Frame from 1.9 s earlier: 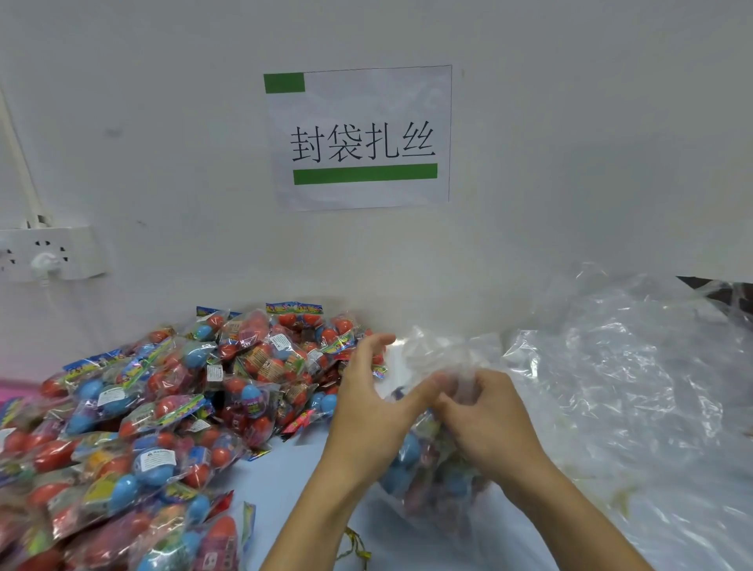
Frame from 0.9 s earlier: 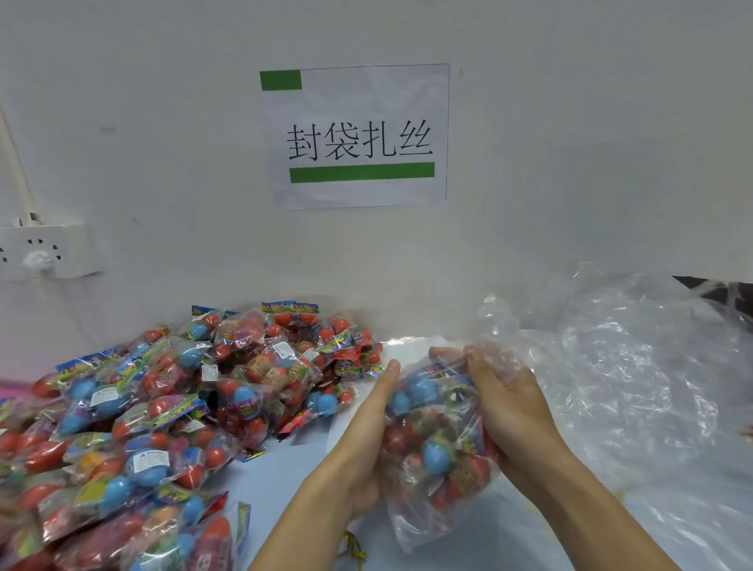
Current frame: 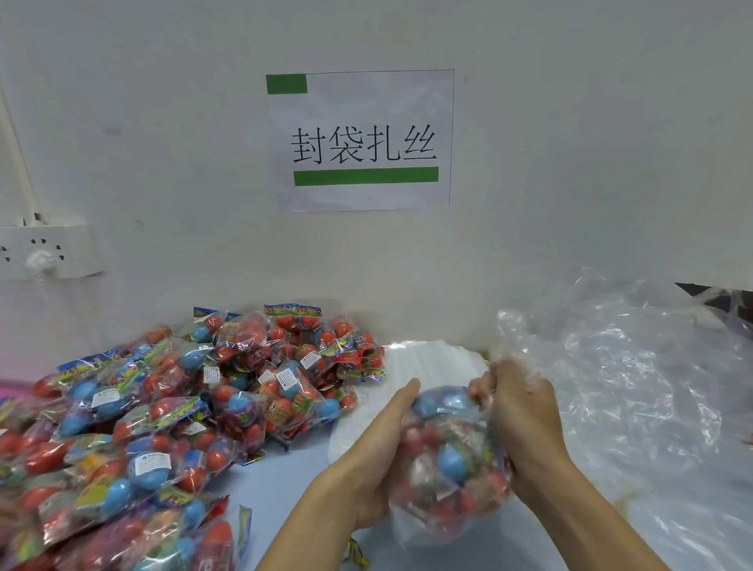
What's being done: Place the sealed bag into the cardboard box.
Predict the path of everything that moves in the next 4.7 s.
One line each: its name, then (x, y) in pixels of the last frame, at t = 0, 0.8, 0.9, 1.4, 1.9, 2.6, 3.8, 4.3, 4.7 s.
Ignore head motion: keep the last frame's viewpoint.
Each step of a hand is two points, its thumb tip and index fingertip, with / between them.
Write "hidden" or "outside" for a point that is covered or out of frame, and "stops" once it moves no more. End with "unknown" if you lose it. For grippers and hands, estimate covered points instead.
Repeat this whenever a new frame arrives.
clear bag filled with toy egg packets: (447, 459) (449, 409) (437, 409) (428, 433) (472, 414) (430, 421) (437, 468) (432, 479) (447, 493)
left hand: (418, 378)/(457, 424) (433, 384)/(440, 381) (405, 359)/(434, 380) (395, 366)/(439, 404) (478, 479)/(457, 363) (387, 360)/(425, 390) (424, 374)/(445, 380) (400, 367)/(406, 402) (454, 379)/(429, 397)
right hand: (494, 370)/(478, 390) (504, 364)/(483, 375) (482, 370)/(471, 397) (444, 374)/(451, 344) (511, 388)/(505, 361) (452, 373)/(448, 364) (421, 388)/(414, 394) (418, 416)/(412, 433) (442, 408)/(444, 440)

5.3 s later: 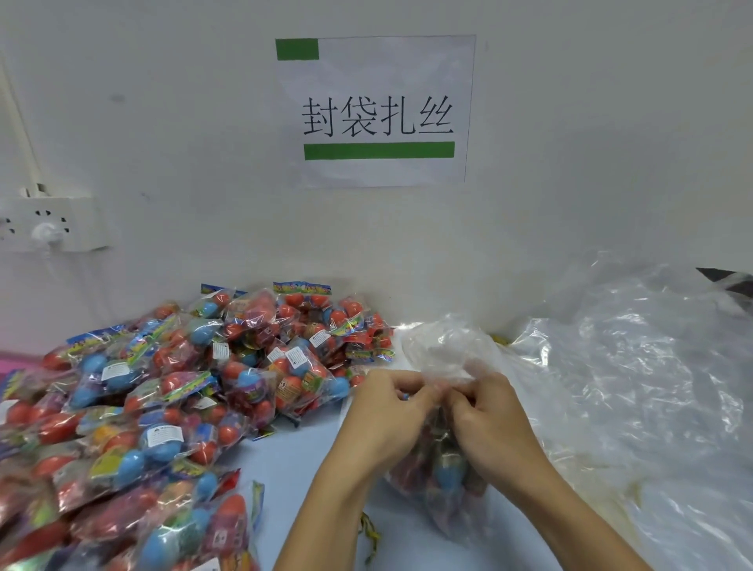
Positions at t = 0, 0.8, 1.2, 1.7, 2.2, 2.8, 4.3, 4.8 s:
clear bag filled with toy egg packets: (440, 459) (372, 389) (375, 389) (387, 410) (435, 439) (460, 455) (458, 446) (479, 447)
gold twist tie: (368, 530) (368, 530) (363, 523) (393, 467) (449, 409) hidden hidden hidden
left hand: (442, 379)/(456, 388) (333, 359)/(348, 372) (328, 351)/(343, 375) (351, 348)/(358, 375) (423, 364)/(433, 370) (457, 381)/(471, 389) (453, 365)/(463, 362) (478, 375)/(486, 366)
right hand: (447, 392)/(427, 396) (419, 415)/(393, 436) (360, 541)/(387, 523) (424, 492)/(429, 511) (461, 434)/(479, 456) (460, 382)/(495, 419) (441, 379)/(444, 395) (442, 383)/(452, 401)

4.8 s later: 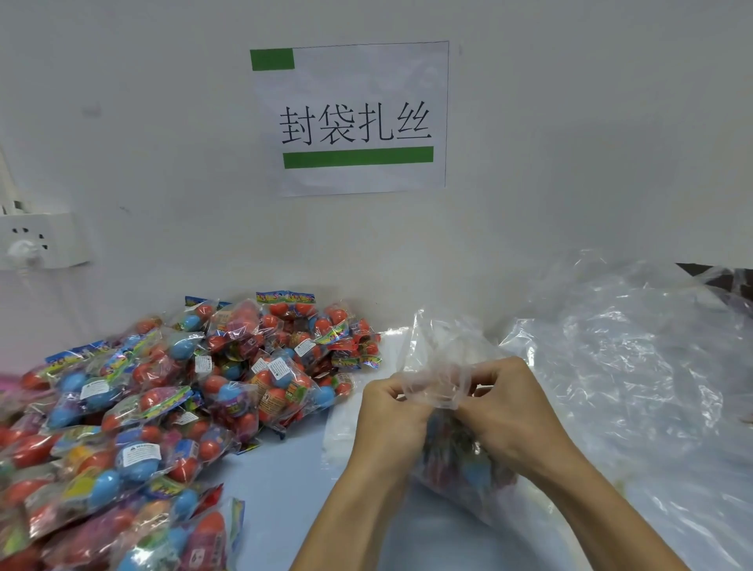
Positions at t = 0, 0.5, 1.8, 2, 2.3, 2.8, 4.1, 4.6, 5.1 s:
clear bag filled with toy egg packets: (459, 453) (461, 447) (465, 453) (467, 458) (466, 451) (464, 456) (438, 454) (451, 448) (452, 447)
left hand: (458, 380)/(464, 370) (437, 389)/(456, 365) (442, 379)/(448, 390) (438, 380)/(445, 387) (420, 399)/(453, 392) (440, 396)/(452, 391) (417, 366)/(414, 403) (432, 375)/(444, 366) (432, 361)/(432, 378)
right hand: (421, 390)/(431, 407) (440, 388)/(436, 391) (446, 368)/(452, 397) (448, 372)/(453, 402) (451, 375)/(456, 403) (447, 382)/(464, 417) (430, 376)/(431, 396) (445, 369)/(444, 389) (440, 369)/(436, 388)

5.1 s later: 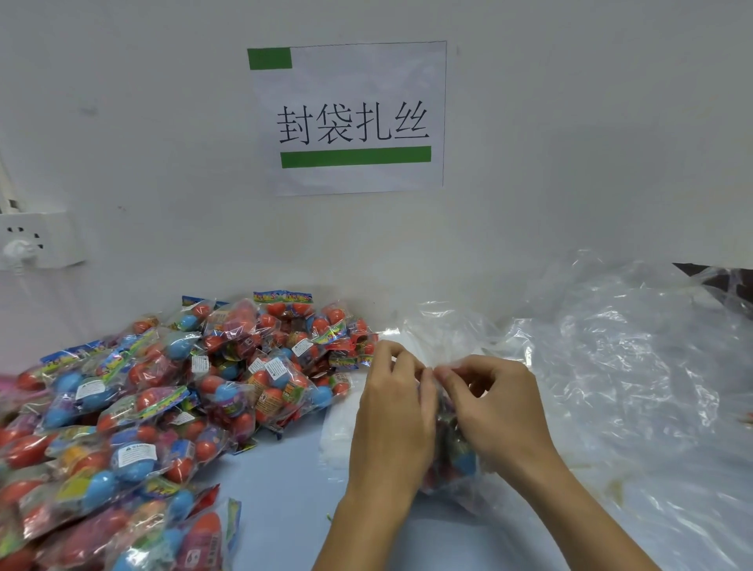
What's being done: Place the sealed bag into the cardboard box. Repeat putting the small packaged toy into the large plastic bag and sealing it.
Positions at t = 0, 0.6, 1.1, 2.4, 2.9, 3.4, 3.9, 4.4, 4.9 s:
clear bag filled with toy egg packets: (449, 447) (474, 439) (462, 417) (701, 230) hidden hidden hidden hidden hidden
gold twist tie: (444, 375) (460, 369) (473, 359) outside hidden hidden hidden hidden hidden
empty clear plastic bag: hidden hidden hidden hidden hidden (522, 416) (493, 357) (446, 385) (412, 368)
left hand: (429, 361)/(429, 378) (456, 375)/(468, 354) (426, 368)/(436, 352) (438, 376)/(451, 376) (463, 399)/(481, 398) (474, 424)/(498, 430) (445, 381)/(451, 371) (389, 360)/(406, 369) (354, 369)/(365, 376)
right hand: (437, 369)/(433, 388) (466, 350)/(457, 373) (480, 341)/(468, 360) (691, 200)/(672, 208) (618, 277)/(608, 282) (575, 440)/(576, 419) (509, 339)/(500, 335) (485, 380)/(484, 383) (471, 369)/(464, 352)

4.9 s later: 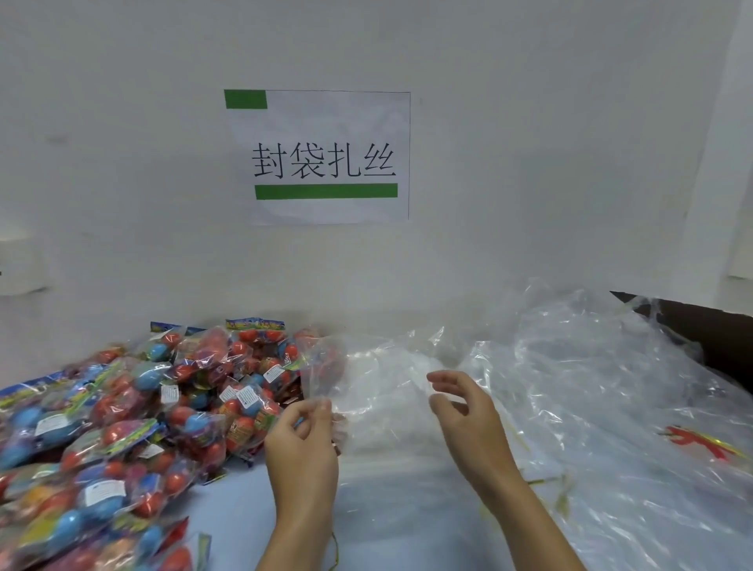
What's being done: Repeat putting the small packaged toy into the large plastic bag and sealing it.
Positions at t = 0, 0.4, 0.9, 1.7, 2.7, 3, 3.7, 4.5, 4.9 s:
empty clear plastic bag: (379, 394) (386, 394) (386, 410) (398, 374) (411, 404) (396, 388) (392, 401) (397, 406) (482, 381)
left hand: (324, 397)/(334, 403) (328, 390)/(345, 395) (303, 411)/(314, 399) (423, 397)/(416, 388) (363, 398)/(360, 392) (406, 410)/(403, 415) (362, 417)/(365, 419) (328, 408)/(339, 394) (357, 382)/(344, 376)
right hand: (431, 394)/(425, 378) (455, 393)/(469, 359) (449, 398)/(442, 389) (402, 413)/(398, 408) (466, 377)/(474, 378) (412, 424)/(416, 409) (418, 416)/(423, 412) (447, 385)/(461, 376) (501, 385)/(527, 372)

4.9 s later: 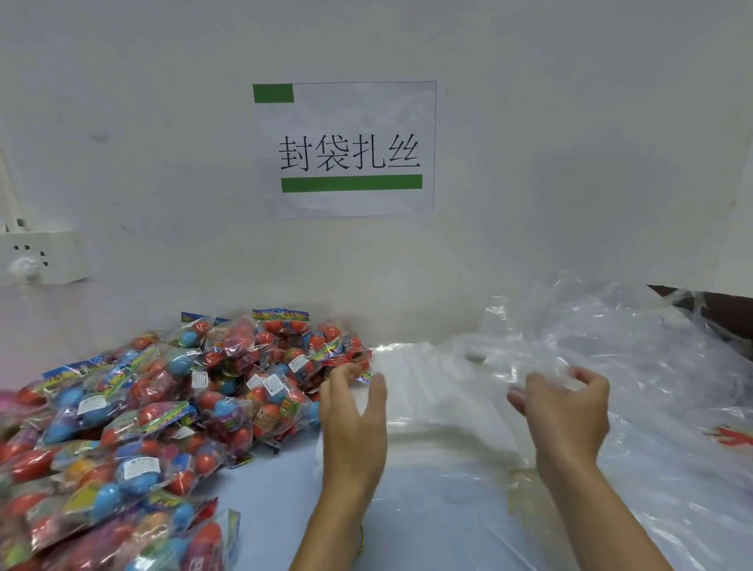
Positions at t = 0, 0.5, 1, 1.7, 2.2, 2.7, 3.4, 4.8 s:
toy egg packet with blue header: (287, 399) (286, 398) (296, 385) (384, 374) (415, 405) (387, 404) (404, 416) (428, 400)
toy egg packet with red header: hidden hidden hidden (314, 418) (314, 418) (314, 418) (314, 418) (396, 390)
left hand: (382, 370)/(369, 364) (323, 400)/(290, 389) (317, 404)/(315, 400) (374, 403)/(365, 379) (417, 385)/(403, 360) (383, 386)/(372, 394) (390, 401)/(382, 401) (400, 404)/(396, 374)
right hand: (531, 377)/(559, 364) (481, 387)/(492, 347) (402, 419)/(393, 389) (420, 369)/(404, 379) (411, 417)/(397, 401) (392, 391)/(387, 397) (400, 415)/(409, 408) (399, 403)/(420, 389)

